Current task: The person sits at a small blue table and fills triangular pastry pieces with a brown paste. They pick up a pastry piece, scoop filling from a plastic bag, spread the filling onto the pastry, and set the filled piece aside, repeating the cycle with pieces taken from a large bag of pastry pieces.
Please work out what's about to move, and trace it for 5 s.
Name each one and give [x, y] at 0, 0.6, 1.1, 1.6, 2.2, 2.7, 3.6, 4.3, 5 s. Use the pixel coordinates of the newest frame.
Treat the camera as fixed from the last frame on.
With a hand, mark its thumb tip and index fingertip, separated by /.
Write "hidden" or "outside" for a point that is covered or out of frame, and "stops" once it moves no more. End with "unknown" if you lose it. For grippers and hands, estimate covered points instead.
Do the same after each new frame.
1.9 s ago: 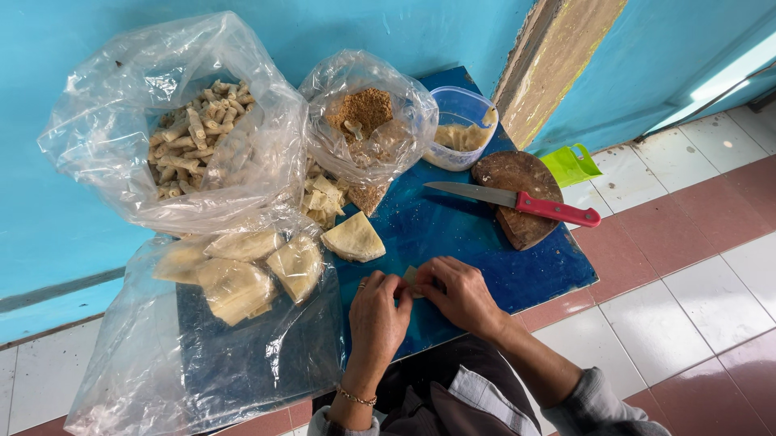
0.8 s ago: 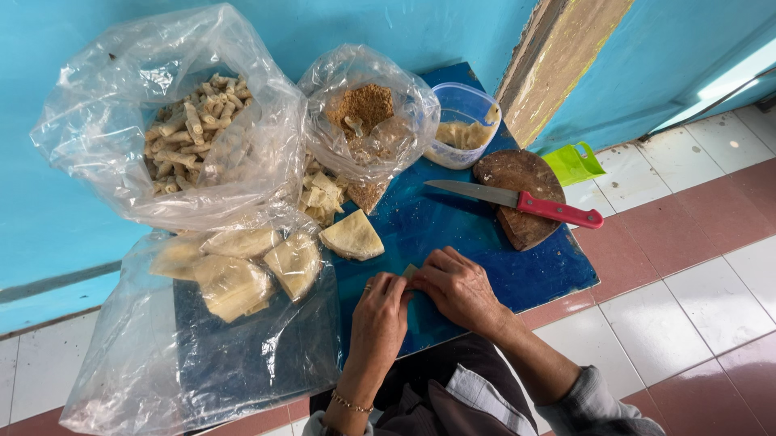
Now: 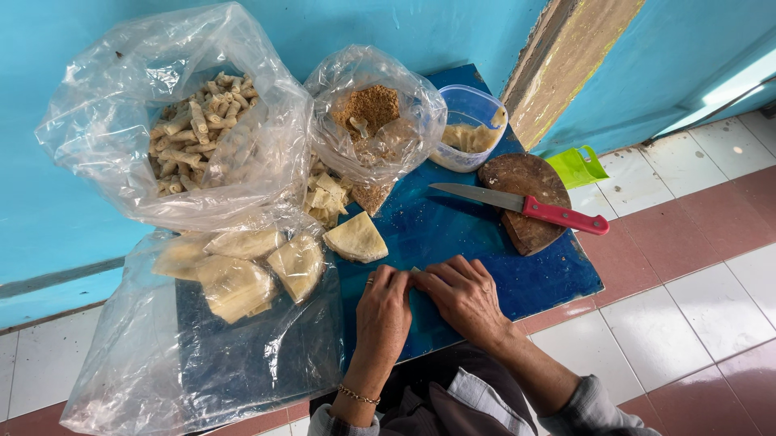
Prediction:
thin triangular pastry wrapper: [413, 275] [410, 255] hidden hidden hidden hidden hidden hidden hidden
thin triangular pastry wrapper: hidden hidden hidden hidden [352, 231] [361, 230] [354, 232] [359, 227] [427, 278]
left hand: [406, 287]/[408, 277] [375, 275]/[381, 260] [396, 276]/[397, 267] [362, 272]/[358, 259] [364, 276]/[353, 251] [385, 274]/[370, 244] [384, 280]/[383, 246] [393, 280]/[382, 244] [417, 284]/[406, 255]
right hand: [424, 290]/[418, 275] [404, 285]/[412, 237] [390, 195]/[393, 183] [357, 238]/[355, 225] [368, 241]/[369, 235] [373, 223]/[371, 218] [384, 244]/[370, 228] [373, 208]/[361, 197] [430, 256]/[406, 247]

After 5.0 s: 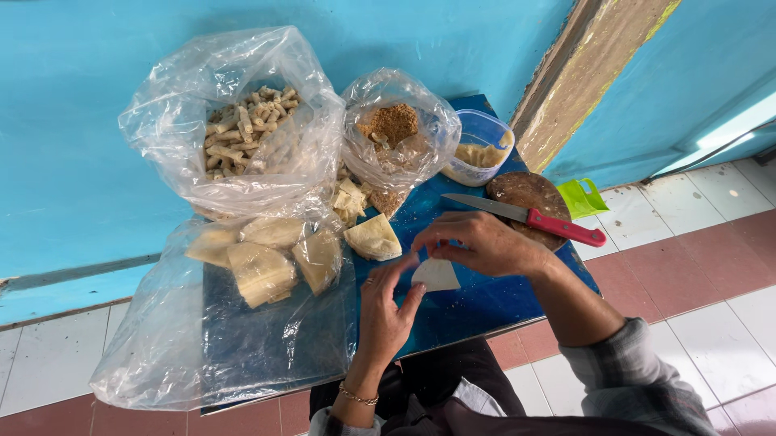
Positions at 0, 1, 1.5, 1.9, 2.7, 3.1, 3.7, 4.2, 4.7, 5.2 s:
thin triangular pastry wrapper: [435, 275] [432, 300] stops
small pale plastic spoon: [380, 142] [380, 142] [380, 142] [380, 142] [380, 142] [380, 142] [380, 142] [385, 132] [401, 137] [435, 209]
left hand: [424, 285]/[416, 257] [425, 326]/[425, 314] [424, 323]/[424, 308] [414, 316]/[412, 303] [414, 317]/[412, 303] [414, 318]/[411, 304] [415, 320]/[415, 304] [420, 324]/[417, 305] [415, 318]/[413, 304] [404, 304]/[405, 290]
right hand: [438, 257]/[417, 247] [455, 188]/[460, 159] [476, 189]/[475, 174] [446, 299]/[421, 285] [457, 282]/[427, 276] [459, 306]/[429, 301] [403, 140]/[397, 138] [400, 131]/[396, 133] [422, 137]/[416, 133] [473, 204]/[465, 203]

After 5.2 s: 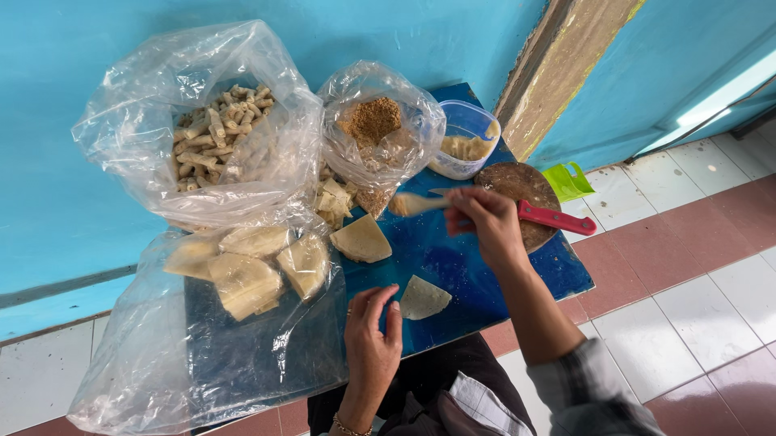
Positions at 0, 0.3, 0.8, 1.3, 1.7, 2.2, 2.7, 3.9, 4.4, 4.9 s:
small pale plastic spoon: [422, 205] [439, 284] [440, 288] [434, 290] [439, 292] [438, 293] [439, 293] [380, 136] stops
left hand: [396, 303]/[396, 289] [409, 304]/[395, 274] [419, 295]/[406, 269] [412, 312]/[402, 288] [422, 318]/[409, 300] [422, 312]/[410, 301] [412, 319]/[403, 305] [402, 317]/[391, 314] [403, 311]/[396, 306] [412, 322]/[412, 300]
right hand: [460, 196]/[451, 196] [472, 270]/[461, 269] [468, 282]/[459, 278] [469, 290]/[459, 285] [476, 290]/[465, 287] [475, 296]/[466, 291] [478, 292]/[469, 289] [444, 291]/[454, 282] [436, 300]/[443, 292] [429, 325]/[422, 302]

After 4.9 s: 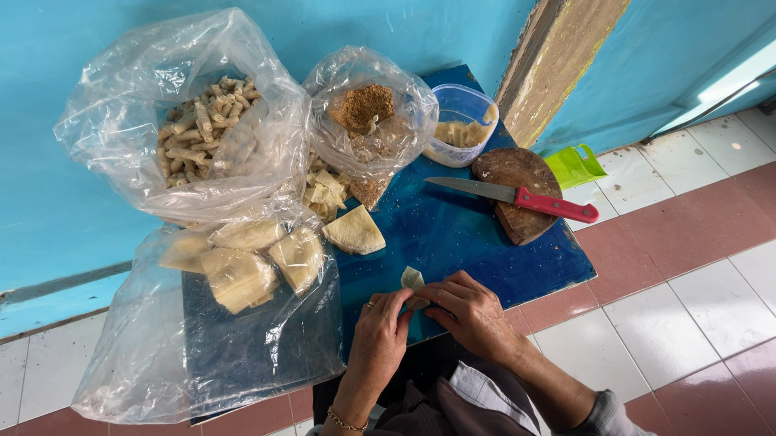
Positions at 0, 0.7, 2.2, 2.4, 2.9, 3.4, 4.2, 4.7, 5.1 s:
thin triangular pastry wrapper: [413, 287] [411, 281] [410, 277] [409, 277] [409, 277] [407, 258] hidden hidden hidden
left hand: [410, 312]/[409, 290] [414, 301]/[406, 299] [404, 291]/[400, 287] [407, 296]/[402, 285] [406, 285]/[404, 277] [385, 277]/[389, 263] [381, 273]/[384, 262] [367, 271]/[356, 244] [374, 265]/[359, 239]
right hand: [427, 316]/[420, 293] [417, 292]/[417, 282] [415, 291]/[415, 277] [415, 289]/[411, 275] [421, 283]/[413, 273] [408, 279]/[406, 243] [266, 137]/[253, 123] [363, 233]/[365, 225] [363, 217]/[364, 210]

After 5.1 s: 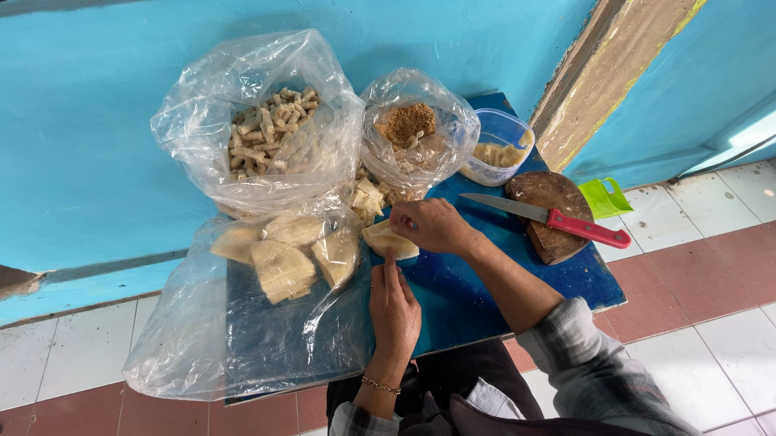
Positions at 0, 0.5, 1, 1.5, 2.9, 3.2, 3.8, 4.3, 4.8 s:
pastry wrapper with a ragged edge: [388, 235] [390, 230] [392, 223] [404, 205] [449, 302] stops
left hand: [402, 275]/[390, 248] [408, 281]/[397, 243] [406, 279]/[397, 246] [408, 279]/[398, 246] [430, 326]/[428, 296] [433, 326]/[430, 296] [432, 323]/[426, 294] [431, 322]/[420, 298] [432, 322]/[422, 303]
right hand: [396, 228]/[396, 222] [397, 211]/[397, 209] [399, 228]/[402, 204] [402, 205]/[408, 194] [479, 193]/[479, 158] [485, 195]/[488, 166] [468, 294]/[448, 282] [467, 294]/[437, 284] [457, 306]/[431, 296]

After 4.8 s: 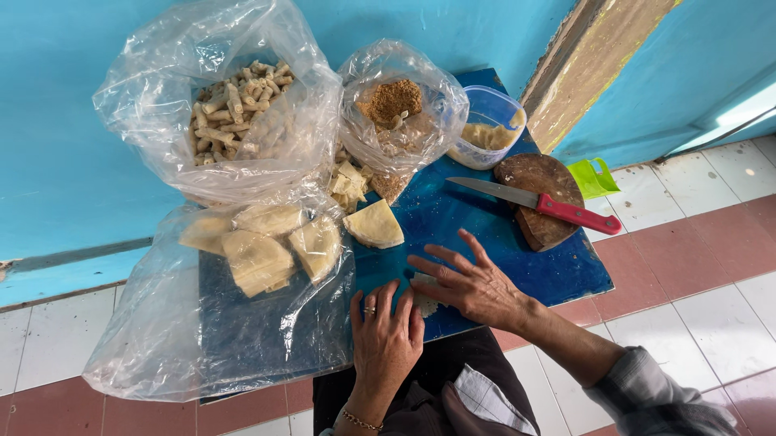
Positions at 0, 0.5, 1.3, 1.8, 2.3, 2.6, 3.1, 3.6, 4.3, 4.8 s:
left hand: [416, 310]/[406, 290] [417, 310]/[408, 293] [416, 308]/[408, 292] [415, 309]/[404, 286] [417, 309]/[412, 297] [417, 312]/[411, 305] [419, 314]/[412, 306] [421, 318]/[418, 292] stops
right hand: [442, 293]/[415, 282] [457, 280]/[436, 283] [462, 274]/[440, 275] [452, 300]/[422, 300] [466, 288]/[449, 291] [461, 303]/[432, 298] [484, 286]/[466, 285] [404, 120]/[403, 119] [418, 108]/[411, 105] [419, 111]/[412, 107]

